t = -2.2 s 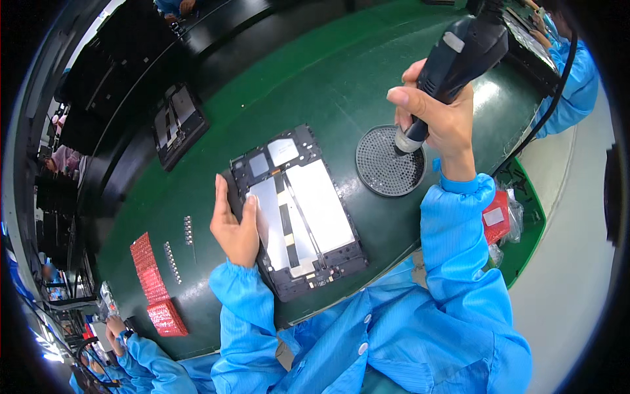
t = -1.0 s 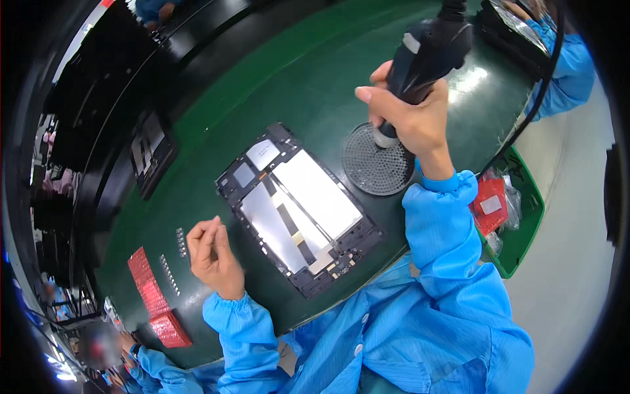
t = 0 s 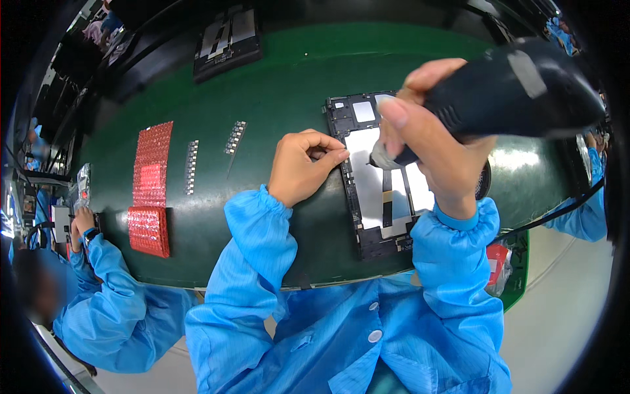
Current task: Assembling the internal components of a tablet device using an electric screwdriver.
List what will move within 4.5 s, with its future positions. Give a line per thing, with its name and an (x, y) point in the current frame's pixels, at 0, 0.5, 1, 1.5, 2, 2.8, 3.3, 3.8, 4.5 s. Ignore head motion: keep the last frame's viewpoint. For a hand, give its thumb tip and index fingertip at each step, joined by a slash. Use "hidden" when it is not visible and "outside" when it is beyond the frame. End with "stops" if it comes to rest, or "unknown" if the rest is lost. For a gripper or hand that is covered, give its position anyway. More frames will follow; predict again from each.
black electric screwdriver: (492, 98) (427, 73) (430, 70) (403, 67) (408, 67) (541, 144) (531, 136) (543, 128) (401, 49)
left hand: (343, 155)/(341, 150) (346, 153)/(345, 150) (348, 151)/(336, 148) (346, 152)/(336, 148) (345, 151)/(335, 147) (330, 150)/(319, 144) (326, 149)/(318, 142) (334, 144)/(331, 143) (339, 147)/(337, 146)
right hand: (390, 109)/(412, 75) (347, 93)/(361, 77) (345, 92)/(359, 70) (322, 103)/(336, 84) (322, 110)/(332, 82) (500, 130)/(512, 121) (480, 126)/(490, 120) (493, 110)/(505, 93) (327, 79)/(342, 59)

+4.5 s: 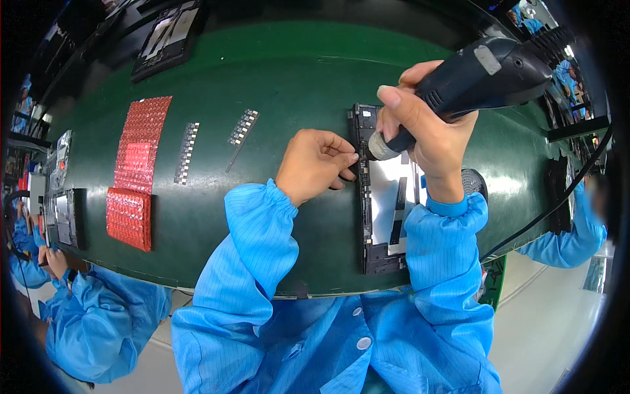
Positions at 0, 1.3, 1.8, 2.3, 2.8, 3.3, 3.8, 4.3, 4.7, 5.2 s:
black electric screwdriver: (465, 87) (476, 107) (531, 167) (478, 159) (465, 151) (477, 145) (476, 144) (482, 151) stops
open tablet assembly: (394, 189) (394, 189) (409, 157) (348, 9) (314, 12) stops
clear strip of small metal parts: (243, 128) (243, 128) (243, 128) (243, 128) (243, 128) (243, 128) (260, 150) (278, 155) (287, 160) (286, 152)
left hand: (354, 157)/(351, 155) (352, 154)/(350, 153) (388, 236)/(403, 214) (311, 53)/(302, 24) (297, 53)/(275, 27) (234, 89)/(228, 81) (242, 157)/(233, 146) (259, 159)/(256, 155) (266, 161)/(267, 150) (258, 160)/(257, 149)
right hand: (382, 93)/(401, 76) (394, 101)/(412, 76) (508, 140)/(521, 124) (430, 150)/(450, 134) (420, 149)/(436, 137) (431, 142)/(439, 135) (430, 146)/(438, 140) (429, 144)/(446, 129) stops

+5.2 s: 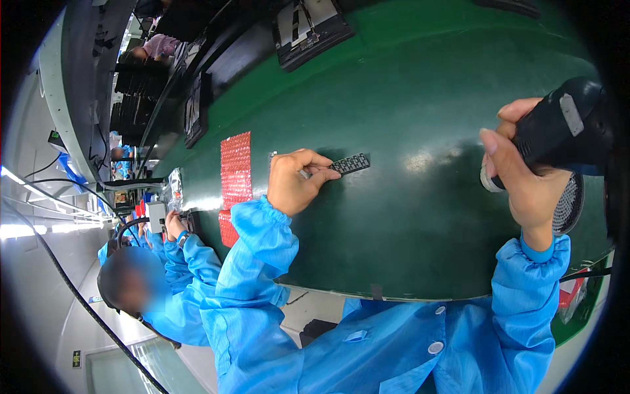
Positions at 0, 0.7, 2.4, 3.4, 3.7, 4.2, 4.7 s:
black electric screwdriver: (551, 133) (542, 116) (519, 93) hidden hidden hidden hidden
open tablet assembly: (509, 6) (509, 6) (457, 46) (477, 173) (479, 176) (466, 178) (466, 178)
left hand: (332, 173)/(328, 163) (321, 170)/(311, 170) (427, 144)/(431, 100) (451, 272)/(459, 264) (442, 249)/(444, 242) (388, 214)/(386, 207) (416, 157)/(415, 153)
right hand: (485, 134)/(501, 108) (474, 134)/(487, 111) (503, 141)/(514, 97) unknown

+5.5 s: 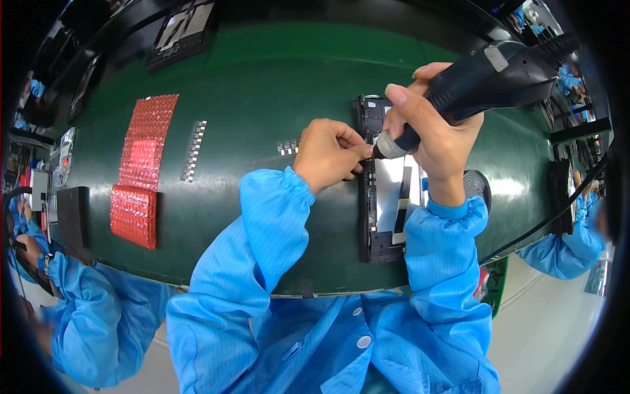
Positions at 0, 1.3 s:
left hand: (364, 150)/(361, 150) (360, 169)/(363, 151)

